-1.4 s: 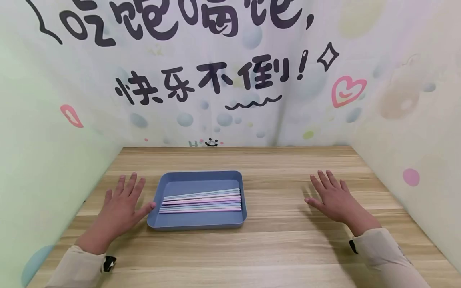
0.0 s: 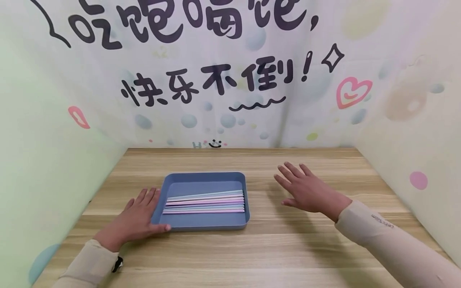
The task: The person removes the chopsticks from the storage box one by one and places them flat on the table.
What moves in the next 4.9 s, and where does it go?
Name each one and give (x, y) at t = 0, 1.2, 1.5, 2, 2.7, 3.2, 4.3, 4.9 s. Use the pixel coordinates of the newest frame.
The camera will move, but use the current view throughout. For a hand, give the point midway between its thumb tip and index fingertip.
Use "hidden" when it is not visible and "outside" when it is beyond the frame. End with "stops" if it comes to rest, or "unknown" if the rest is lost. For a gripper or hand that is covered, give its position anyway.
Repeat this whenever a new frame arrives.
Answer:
right hand: (278, 190) (229, 185) (223, 186) (206, 187) (198, 185) (193, 189) (199, 193) (198, 193)

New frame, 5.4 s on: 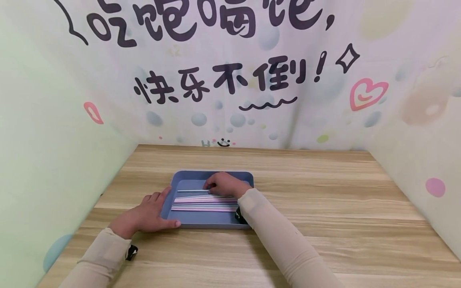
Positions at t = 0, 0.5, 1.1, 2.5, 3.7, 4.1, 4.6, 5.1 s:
pale green chopstick: (212, 191) (211, 188) (212, 187) (233, 179) (274, 188) (282, 193) (293, 202) (299, 215)
right hand: (205, 191) (205, 189) (205, 186) (228, 177) (268, 186) (276, 191) (287, 201) (293, 213)

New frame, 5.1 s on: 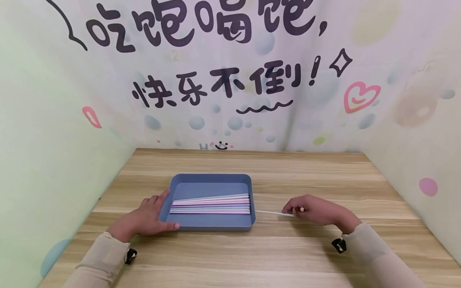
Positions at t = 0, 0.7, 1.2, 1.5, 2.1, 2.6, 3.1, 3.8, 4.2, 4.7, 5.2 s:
pale green chopstick: (296, 215) (299, 225) stops
right hand: (290, 213) (291, 225) (292, 225) (290, 223) (265, 203) (237, 194) (219, 187) (205, 180) (202, 186) (204, 194) (205, 196)

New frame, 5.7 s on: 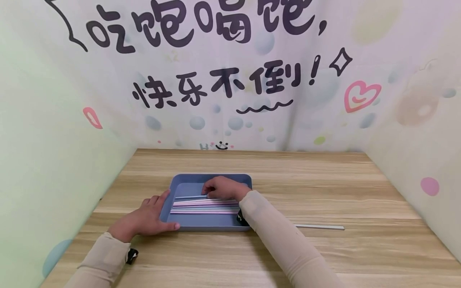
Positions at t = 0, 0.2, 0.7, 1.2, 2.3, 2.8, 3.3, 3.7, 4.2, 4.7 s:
light blue chopstick: (211, 196) (211, 195) (211, 195) (210, 192) (212, 185) (222, 188) (248, 190) (261, 192) (275, 199) (291, 209)
right hand: (205, 195) (204, 195) (205, 195) (203, 192) (207, 184) (219, 188) (243, 190) (255, 192) (268, 199) (283, 207)

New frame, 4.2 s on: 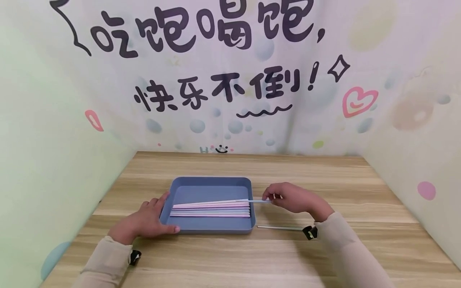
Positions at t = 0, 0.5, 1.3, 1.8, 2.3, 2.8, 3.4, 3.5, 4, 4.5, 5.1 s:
light blue chopstick: (274, 202) (291, 212) (299, 219) stops
right hand: (268, 201) (283, 210) (292, 217) (291, 220) (288, 215) (254, 197) (221, 187) (216, 188) (203, 195) (206, 199) (207, 200)

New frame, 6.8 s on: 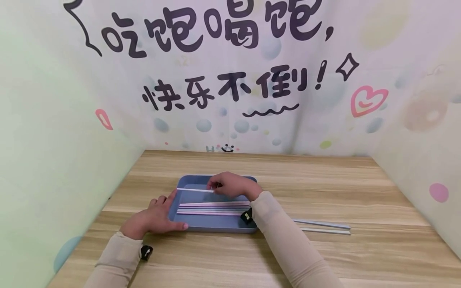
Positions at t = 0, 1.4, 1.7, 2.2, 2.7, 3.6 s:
pale pink chopstick: (215, 191) (262, 195) (274, 196) (292, 201) (302, 211) (304, 216)
right hand: (210, 191) (259, 194) (270, 195) (287, 200) (296, 210) (297, 214)

